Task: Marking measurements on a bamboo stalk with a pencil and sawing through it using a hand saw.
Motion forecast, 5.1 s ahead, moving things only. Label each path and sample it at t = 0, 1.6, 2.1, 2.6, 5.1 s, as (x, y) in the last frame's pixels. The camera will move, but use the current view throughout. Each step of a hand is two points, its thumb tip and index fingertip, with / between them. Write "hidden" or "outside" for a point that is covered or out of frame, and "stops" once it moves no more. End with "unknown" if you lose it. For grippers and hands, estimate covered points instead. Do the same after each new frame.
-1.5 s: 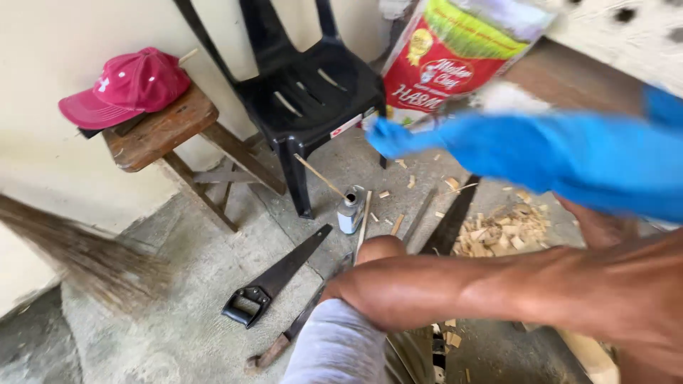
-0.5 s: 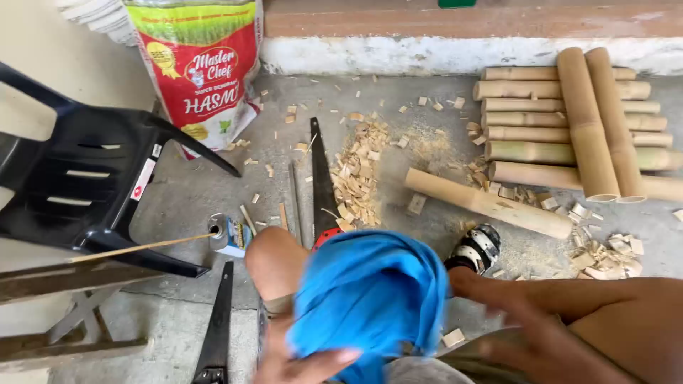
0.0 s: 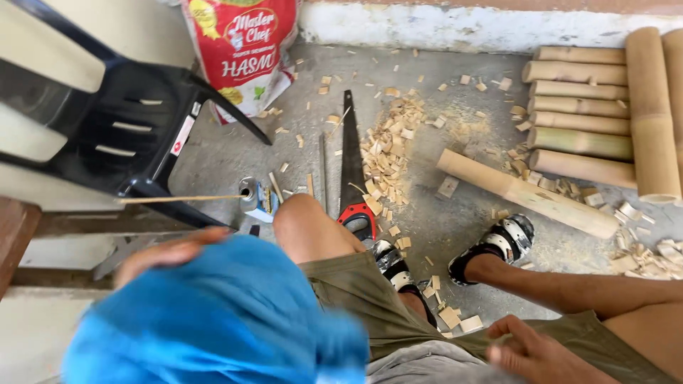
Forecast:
blue cloth: (213, 320) hidden hidden (399, 314) (91, 150)
red-handled hand saw: (352, 173) (352, 173) (352, 173) (352, 173) (337, 159)
right hand: (499, 335)/(496, 342) (507, 333)/(497, 341) (474, 289)/(470, 297) (437, 296)/(436, 307) unknown

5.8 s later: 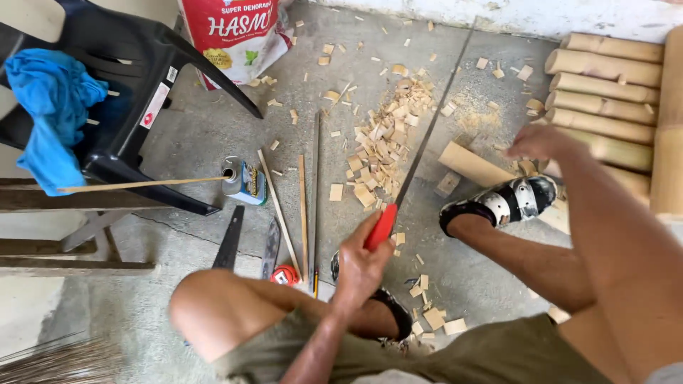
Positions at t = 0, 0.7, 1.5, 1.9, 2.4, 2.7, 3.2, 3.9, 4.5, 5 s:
red-handled hand saw: (418, 155) (423, 114) (437, 121) (443, 120) (447, 110) (442, 124) (444, 114) (444, 110) (459, 97) (453, 105)
pale bamboo stalk: (516, 186) (530, 194) (542, 196) stops
left hand: (387, 241)/(377, 214) (394, 229)/(385, 210) (398, 233)/(390, 213) (397, 234)/(390, 216) (401, 224)/(398, 209) (389, 239)/(389, 222) (396, 230)/(396, 216) (397, 224)/(398, 211) (417, 205)/(416, 196) (408, 218)/(408, 205)
right hand: (505, 153)/(517, 144) (466, 179)/(481, 156) (472, 172)/(484, 154) (470, 150)/(487, 156) (467, 151)/(488, 159) (467, 151)/(489, 160) (467, 151)/(489, 159) (467, 151)/(487, 158) (467, 151)/(487, 159) (472, 180)/(488, 158)

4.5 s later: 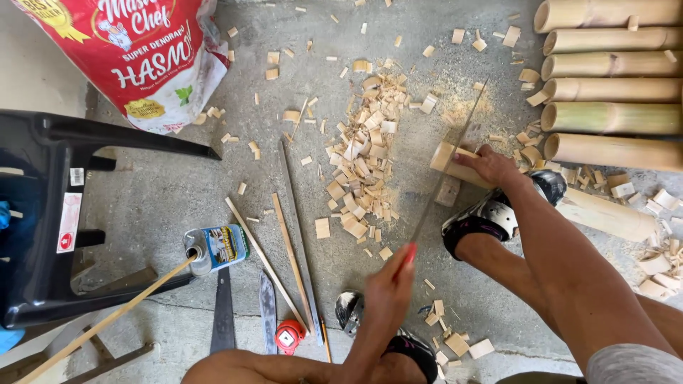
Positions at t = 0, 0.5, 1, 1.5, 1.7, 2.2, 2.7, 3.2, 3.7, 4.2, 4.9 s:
red-handled hand saw: (438, 187) (430, 208) (434, 199) (430, 192) (433, 197) (426, 212) (420, 217) (415, 229) (442, 175) (418, 227) (433, 191)
left hand: (408, 269)/(405, 250) (399, 291)/(397, 270) (406, 276)/(404, 257) (402, 272)/(400, 254) (406, 274)/(403, 256) (397, 284)/(395, 265) (392, 294)/(390, 275) (389, 302)/(387, 284) (425, 252)/(416, 227) (399, 297)/(397, 275) (408, 270)/(407, 251)
right hand: (455, 159)/(479, 157) (466, 189)/(480, 159) (467, 188)/(479, 157) (468, 187)/(480, 157) (468, 188)/(481, 159) (467, 187)/(480, 157) (461, 189)/(475, 159) (462, 189)/(476, 159) stops

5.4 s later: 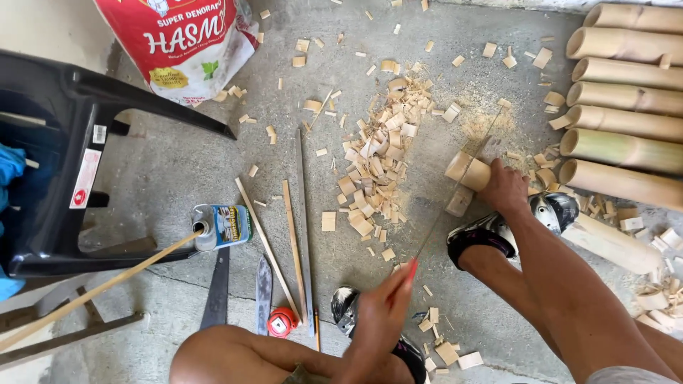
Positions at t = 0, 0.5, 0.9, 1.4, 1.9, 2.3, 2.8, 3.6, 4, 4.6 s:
red-handled hand saw: (443, 211) (455, 188) (453, 186) (439, 211) (430, 233) (452, 188) (429, 233) (428, 232) (450, 186) (431, 226)
left hand: (409, 281)/(409, 261) (427, 245)/(424, 229) (424, 259)/(422, 241) (409, 283)/(409, 264) (398, 305)/(398, 283) (428, 249)/(425, 234) (402, 300)/(401, 280) (397, 305)/(397, 283) (423, 251)/(421, 236) (404, 295)/(404, 273)

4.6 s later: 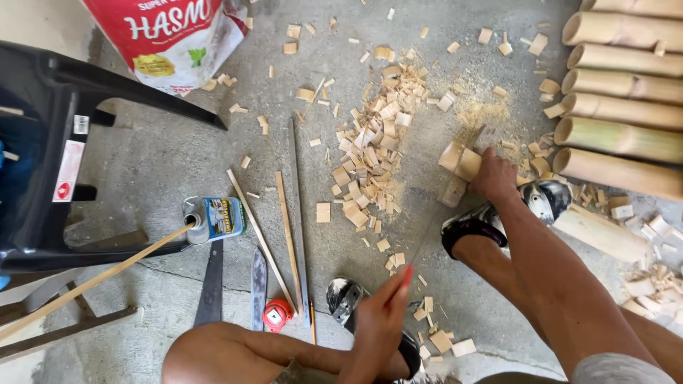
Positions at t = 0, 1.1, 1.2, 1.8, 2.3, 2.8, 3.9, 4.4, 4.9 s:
red-handled hand saw: (434, 215) (439, 210) (426, 235) (449, 185) (456, 173) (386, 192) (432, 212) (422, 241) (435, 215)
left hand: (407, 284)/(406, 262) (413, 281)/(413, 261) (402, 298)/(402, 276) (422, 254)/(420, 237) (431, 243)/(429, 227) (357, 292)/(354, 272) (391, 293)/(390, 276) (384, 316)/(385, 296) (399, 292)/(399, 272)
right hand: (471, 188)/(488, 158) (477, 190)/(490, 161) (476, 189)/(490, 159) (472, 185)/(490, 157) (475, 187)/(493, 158) (471, 144)/(475, 145) (491, 178)/(497, 158) (480, 190)/(493, 160) (478, 190)/(493, 160)

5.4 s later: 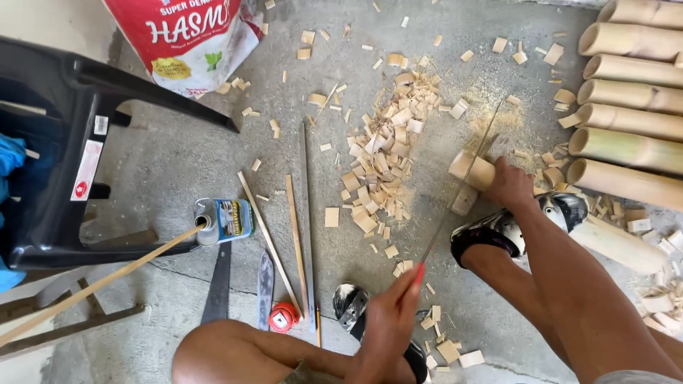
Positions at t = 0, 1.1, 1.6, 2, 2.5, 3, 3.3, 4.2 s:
red-handled hand saw: (447, 211) (446, 199) (404, 214) (436, 208) (440, 216) (442, 218) (439, 225) (455, 189)
left hand: (415, 284)/(415, 265) (412, 273)/(409, 252) (377, 295)/(375, 274) (399, 291)/(396, 270) (402, 296)/(399, 278) (405, 297)/(402, 278) (404, 307)/(399, 288) (422, 257)/(420, 244)
right hand: (484, 189)/(498, 161) (481, 187)/(501, 155) (485, 194)/(505, 161) (484, 191)/(503, 159) (477, 180)/(498, 160) (476, 161)/(503, 162) stops

